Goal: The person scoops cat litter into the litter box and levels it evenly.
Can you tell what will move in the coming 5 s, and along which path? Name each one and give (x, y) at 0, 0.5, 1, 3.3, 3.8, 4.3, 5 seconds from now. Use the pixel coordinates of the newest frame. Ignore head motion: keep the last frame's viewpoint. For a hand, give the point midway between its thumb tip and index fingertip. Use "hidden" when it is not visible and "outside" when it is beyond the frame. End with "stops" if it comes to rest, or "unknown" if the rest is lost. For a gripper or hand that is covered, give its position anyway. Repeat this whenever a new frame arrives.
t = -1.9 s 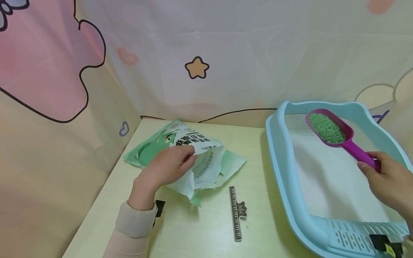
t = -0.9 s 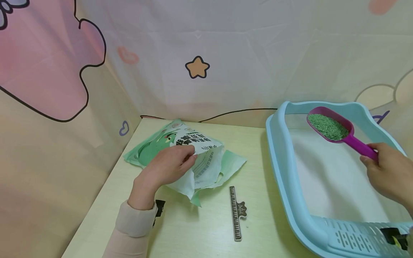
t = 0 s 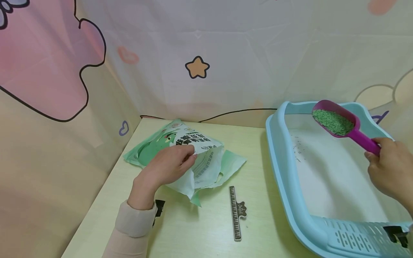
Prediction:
purple plastic scoop: (346, 128) (350, 125) (352, 120) hidden (359, 125) (344, 131) (331, 138)
right hand: (362, 147) (367, 145) (372, 142) unknown

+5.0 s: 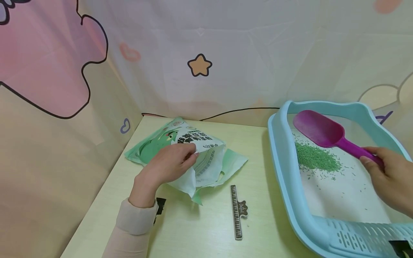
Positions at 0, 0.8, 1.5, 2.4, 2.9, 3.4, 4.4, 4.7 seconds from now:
purple plastic scoop: (334, 138) (299, 150) (263, 165) (234, 179) (221, 174) (213, 171) (206, 161) (204, 159)
right hand: (353, 152) (322, 162) (288, 171) (252, 184) (235, 178) (225, 172) (215, 160) (213, 158)

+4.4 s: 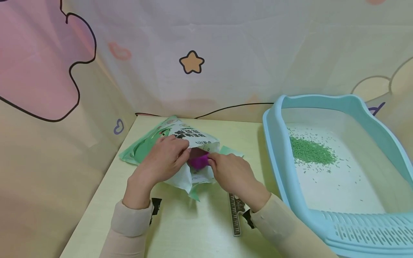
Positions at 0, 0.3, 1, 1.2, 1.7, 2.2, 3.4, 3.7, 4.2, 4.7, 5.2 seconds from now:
purple plastic scoop: (201, 160) (199, 158) (194, 154) (193, 152) hidden hidden hidden hidden (199, 150) stops
right hand: (210, 158) (208, 157) (201, 156) (199, 156) (193, 152) (194, 156) (195, 152) (195, 149) (199, 148) (205, 154) (208, 156)

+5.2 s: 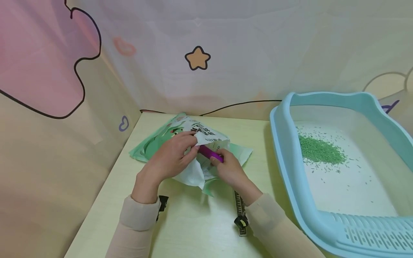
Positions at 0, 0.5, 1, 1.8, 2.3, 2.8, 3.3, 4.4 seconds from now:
purple plastic scoop: (205, 150) (210, 153) (214, 157) (214, 158) (217, 158) (221, 162) (227, 165) (244, 171)
right hand: (214, 155) (221, 159) (225, 166) (226, 168) (230, 168) (236, 173) (244, 174) (268, 181)

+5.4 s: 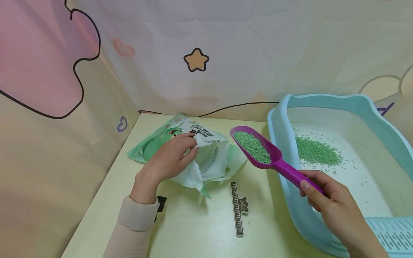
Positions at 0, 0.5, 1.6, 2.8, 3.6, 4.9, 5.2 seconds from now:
purple plastic scoop: (270, 158) (287, 156) (323, 154) (353, 157) (367, 156) (357, 158) (359, 158)
right hand: (294, 174) (308, 175) (342, 174) (372, 177) (385, 176) stops

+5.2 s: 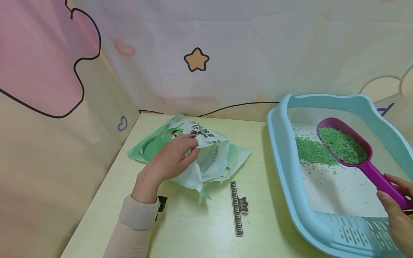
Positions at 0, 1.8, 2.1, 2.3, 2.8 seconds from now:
purple plastic scoop: (359, 158) (382, 153) (383, 152) (384, 153) (388, 152)
right hand: (381, 177) (399, 177) (399, 177) (403, 178) (405, 182)

